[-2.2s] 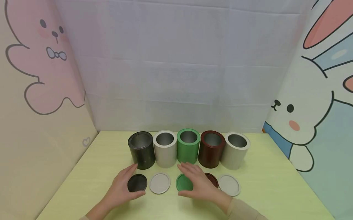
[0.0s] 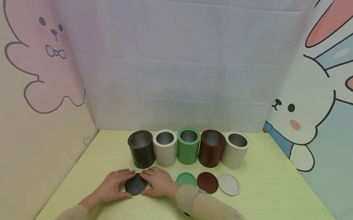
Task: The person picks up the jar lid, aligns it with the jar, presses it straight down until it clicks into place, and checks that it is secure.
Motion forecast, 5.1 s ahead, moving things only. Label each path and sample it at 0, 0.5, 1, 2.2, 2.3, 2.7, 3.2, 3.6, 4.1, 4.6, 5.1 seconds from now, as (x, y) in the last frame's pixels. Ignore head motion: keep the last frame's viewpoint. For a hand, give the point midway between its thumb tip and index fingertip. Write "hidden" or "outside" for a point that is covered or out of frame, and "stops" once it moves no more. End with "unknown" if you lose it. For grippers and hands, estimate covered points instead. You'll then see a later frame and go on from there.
black jar lid: (136, 185) (136, 184) (137, 184) (140, 170) (141, 170) (141, 165) (141, 158) (141, 153) (141, 145) (141, 140) (141, 139)
left hand: (133, 185) (133, 185) (134, 185) (134, 171) (135, 170) (136, 167) (135, 161) (135, 154) (135, 147) (134, 141) (135, 139)
right hand: (139, 183) (139, 184) (141, 183) (145, 169) (145, 168) (146, 164) (145, 158) (145, 152) (146, 145) (144, 139) (144, 138)

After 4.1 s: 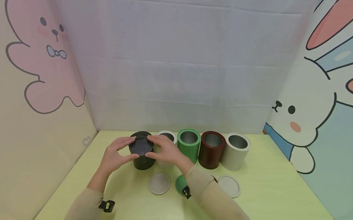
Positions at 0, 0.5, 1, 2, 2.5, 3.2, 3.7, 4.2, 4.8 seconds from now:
left hand: (135, 148) (134, 141) (135, 140) (133, 138) (134, 140) stops
right hand: (146, 146) (144, 140) stops

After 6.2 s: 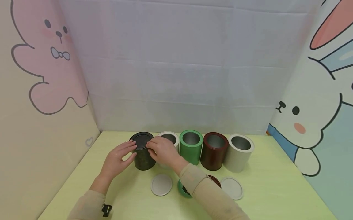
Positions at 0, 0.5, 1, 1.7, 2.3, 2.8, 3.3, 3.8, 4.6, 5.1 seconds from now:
white jar lid: (162, 185) (162, 185) (162, 185) (162, 185) (162, 185) (162, 185) (162, 185) (161, 185) (163, 183) (165, 177)
left hand: (135, 151) (135, 150) (135, 151) (143, 162) (153, 173) (155, 181) (157, 185) (157, 186) (158, 184) (160, 177)
right hand: (146, 148) (147, 149) (149, 155) (161, 166) (167, 175) (168, 179) (166, 184) (165, 185) (167, 183) (170, 176)

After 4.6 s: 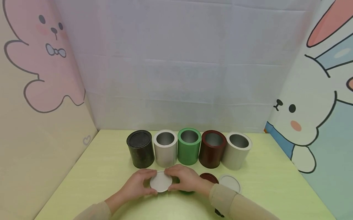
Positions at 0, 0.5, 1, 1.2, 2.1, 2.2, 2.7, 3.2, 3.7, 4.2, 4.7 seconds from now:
white jar lid: (161, 182) (163, 175) (168, 170) (169, 167) (170, 152) (169, 148) (167, 141) (165, 138) stops
left hand: (156, 182) (158, 176) (162, 171) (163, 169) (164, 154) (163, 150) (162, 142) (160, 140) (160, 139) (160, 139) (160, 148)
right hand: (165, 181) (169, 175) (173, 171) (175, 168) (177, 152) (176, 148) (174, 141) (171, 138) (170, 137) (171, 139) (170, 145)

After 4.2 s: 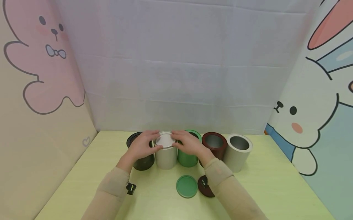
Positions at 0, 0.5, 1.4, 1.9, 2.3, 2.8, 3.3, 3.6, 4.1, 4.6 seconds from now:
left hand: (160, 141) (160, 150) (161, 150) (162, 145) (161, 139) (161, 141) stops

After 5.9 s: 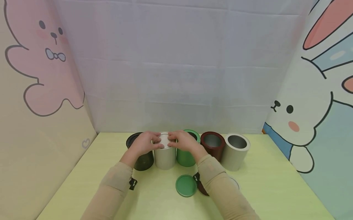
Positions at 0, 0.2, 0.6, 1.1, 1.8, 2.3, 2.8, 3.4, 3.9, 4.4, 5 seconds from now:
left hand: (162, 144) (162, 143) (162, 143) (162, 143) (162, 146) (170, 164) (176, 178) (181, 185) stops
right hand: (166, 141) (166, 141) (166, 141) (167, 142) (172, 149) (185, 161) (195, 179) (192, 185) stops

